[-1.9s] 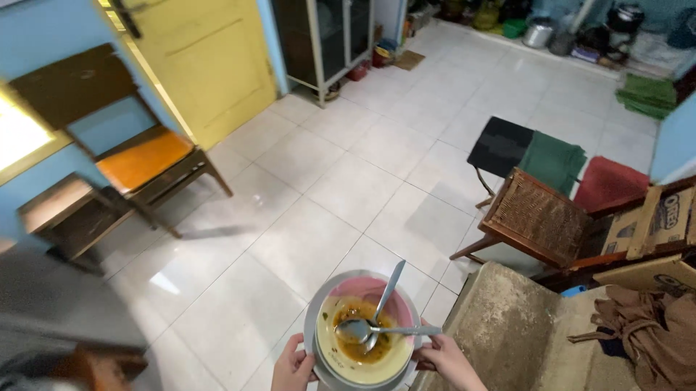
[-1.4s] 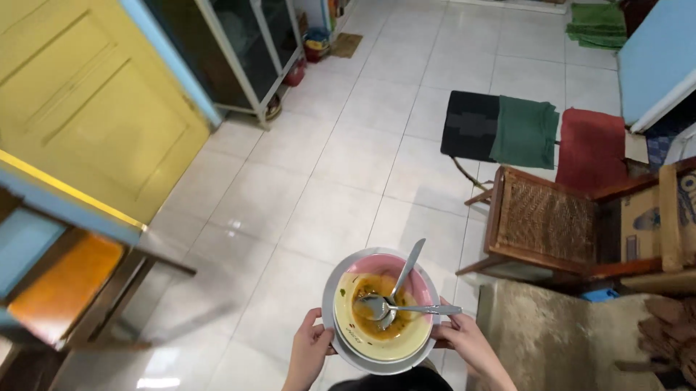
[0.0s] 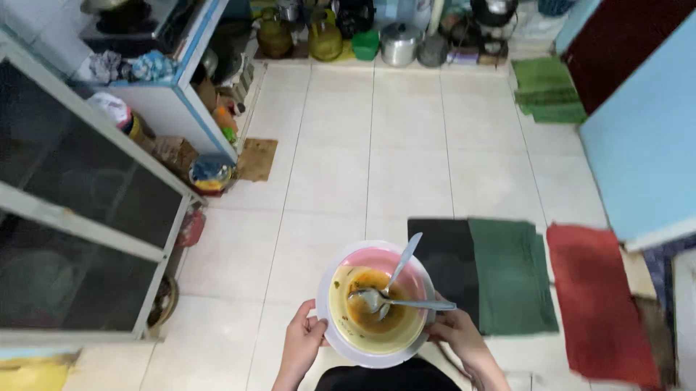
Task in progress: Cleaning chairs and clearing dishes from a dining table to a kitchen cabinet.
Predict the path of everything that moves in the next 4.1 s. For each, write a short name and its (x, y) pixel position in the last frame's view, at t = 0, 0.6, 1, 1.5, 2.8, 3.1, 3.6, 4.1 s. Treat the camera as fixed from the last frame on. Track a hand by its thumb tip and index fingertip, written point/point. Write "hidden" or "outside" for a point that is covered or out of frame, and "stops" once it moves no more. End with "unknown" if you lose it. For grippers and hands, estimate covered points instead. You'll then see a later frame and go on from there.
stack of dirty bowls and plates with spoons: (376, 304) (374, 71) outside outside outside outside outside outside
left hand: (323, 323)/(325, 303) (339, 104)/(341, 97) (339, 22)/(341, 21) outside outside outside outside outside
right hand: (430, 328)/(427, 297) (414, 122)/(416, 112) (401, 33)/(399, 36) outside outside outside outside outside

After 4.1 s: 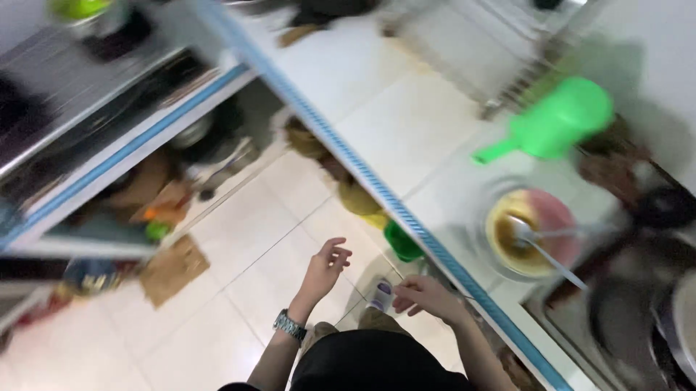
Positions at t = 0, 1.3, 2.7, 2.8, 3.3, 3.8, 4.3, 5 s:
left hand: (344, 257)/(345, 241) outside outside outside unknown
right hand: (396, 290)/(397, 298) outside outside unknown

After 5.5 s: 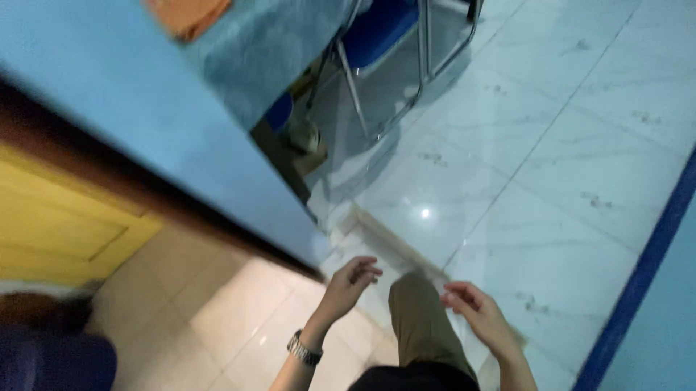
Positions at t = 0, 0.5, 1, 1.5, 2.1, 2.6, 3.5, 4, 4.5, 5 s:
left hand: (370, 276)/(377, 262) (387, 83)/(390, 78) outside outside outside outside outside outside outside outside
right hand: (452, 296)/(445, 289) (486, 100)/(477, 100) outside outside outside outside outside outside outside outside

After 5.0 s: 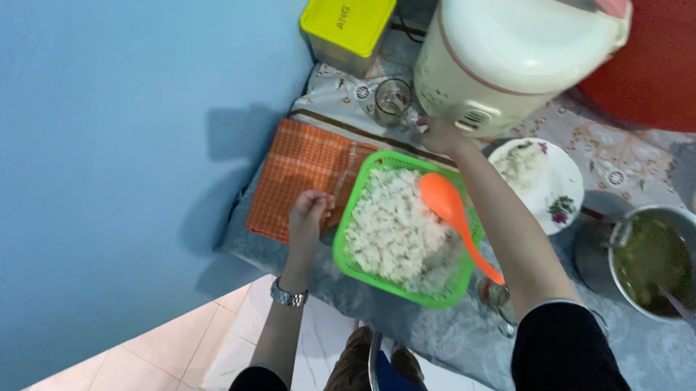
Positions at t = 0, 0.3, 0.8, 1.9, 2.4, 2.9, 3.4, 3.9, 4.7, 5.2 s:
glass mug with printed lettering: (497, 295) (497, 295) (497, 295) (498, 283) (512, 300) (513, 304) (509, 305) (492, 304) outside outside
plain clear glass mug: (562, 317) (562, 317) (562, 317) (562, 317) (562, 317) (562, 317) (561, 317) (538, 328) outside outside
glass mug with red flower print: (393, 102) (393, 100) (417, 74) (642, 375) (639, 380) (630, 381) (617, 379) (604, 383) outside outside
left hand: (322, 199)/(324, 197) (304, 203)/(308, 200) (290, 230)/(298, 226) (513, 319)/(509, 320) (534, 335)/(534, 335) (563, 353)/(552, 335) (558, 342)/(553, 347) (527, 348)/(523, 348) outside outside
right hand: (411, 136)/(418, 124) (396, 121)/(403, 122) (439, 96)/(433, 110) (611, 385)/(593, 382) (595, 375)/(580, 372) (581, 371)/(566, 364) (579, 374)/(554, 365) (570, 383)/(545, 389) outside outside

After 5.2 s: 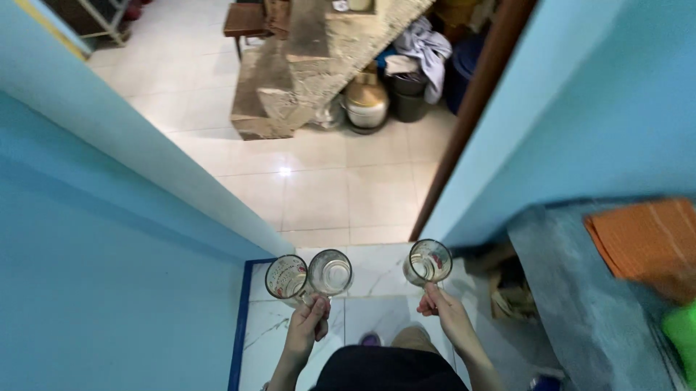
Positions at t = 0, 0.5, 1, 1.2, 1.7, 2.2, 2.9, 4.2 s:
glass mug with printed lettering: (288, 279) (281, 220) (261, 172) (251, 162) (232, 134) (177, 96) (128, 38) outside
plain clear glass mug: (331, 273) (313, 201) (282, 157) (269, 146) (243, 118) (188, 82) (137, 26) outside
glass mug with red flower print: (427, 263) (378, 180) (335, 137) (312, 124) (273, 92) (217, 61) (168, 15) outside
left hand: (320, 300)/(326, 312) (312, 228)/(321, 233) (284, 177)/(291, 178) (271, 166)/(277, 169) (248, 133)/(255, 134) (192, 97)/(198, 98) (140, 39)/(145, 41) outside
right hand: (434, 285)/(424, 307) (387, 190)/(386, 215) (340, 145)/(340, 163) (318, 130)/(318, 146) (279, 96)/(282, 108) (223, 64)/(225, 73) (171, 17)/(173, 26) outside

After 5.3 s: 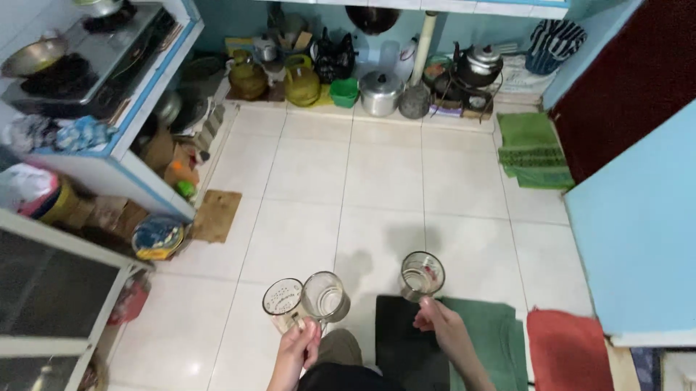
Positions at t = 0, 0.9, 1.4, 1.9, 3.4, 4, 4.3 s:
glass mug with printed lettering: (285, 302) (321, 44) outside outside outside outside outside
plain clear glass mug: (325, 296) (343, 44) outside outside outside outside outside
glass mug with red flower print: (421, 276) (403, 35) outside outside outside stops
left hand: (310, 321)/(318, 338) (335, 54)/(338, 60) (327, 2)/(331, 5) outside outside outside outside
right hand: (429, 301)/(415, 315) (407, 46)/(401, 60) outside outside outside outside outside

